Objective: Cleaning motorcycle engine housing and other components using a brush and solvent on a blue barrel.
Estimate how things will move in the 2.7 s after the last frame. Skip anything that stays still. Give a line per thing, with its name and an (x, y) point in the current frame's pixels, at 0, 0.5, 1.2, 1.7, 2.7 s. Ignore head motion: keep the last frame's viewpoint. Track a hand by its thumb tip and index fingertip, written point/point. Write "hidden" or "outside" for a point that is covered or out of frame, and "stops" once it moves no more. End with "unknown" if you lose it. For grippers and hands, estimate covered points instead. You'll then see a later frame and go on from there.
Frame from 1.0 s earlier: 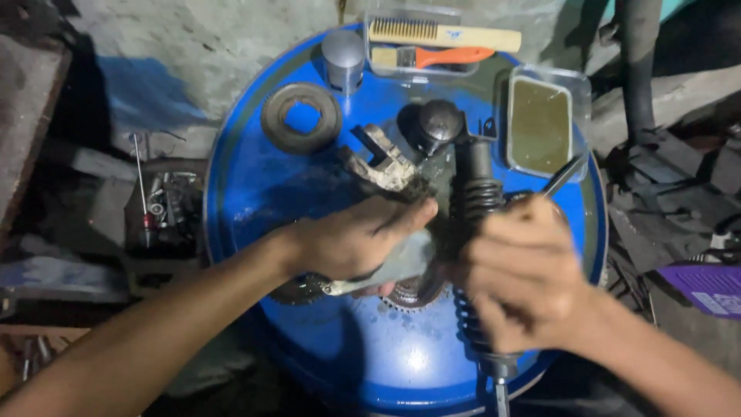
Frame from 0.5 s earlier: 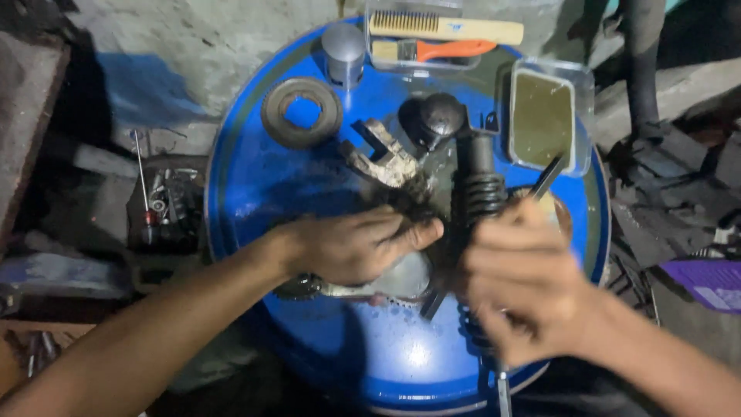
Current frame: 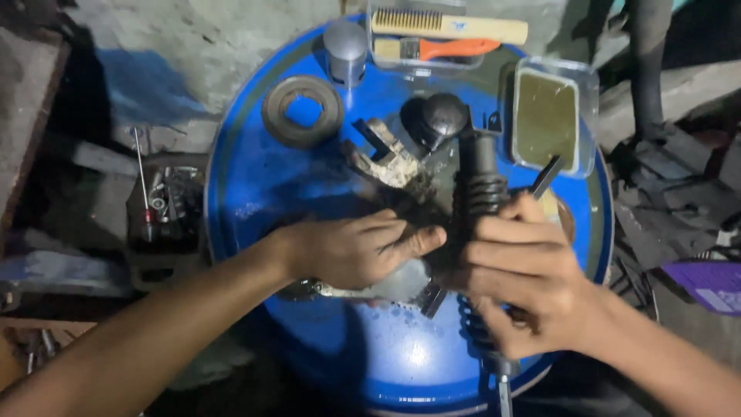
silver metal engine housing: (396, 279) (391, 209) (412, 184) (549, 131) (547, 136)
thin black brush: (493, 234) (570, 122) (491, 261) stops
left hand: (404, 249)/(440, 232) (399, 165)/(412, 178) (416, 141)/(439, 125) (596, 103)/(583, 83) (566, 112)/(570, 91)
right hand: (475, 284)/(451, 294) (568, 144)/(558, 116) (595, 216)/(579, 211) (650, 182)/(632, 171) (640, 182)/(628, 171)

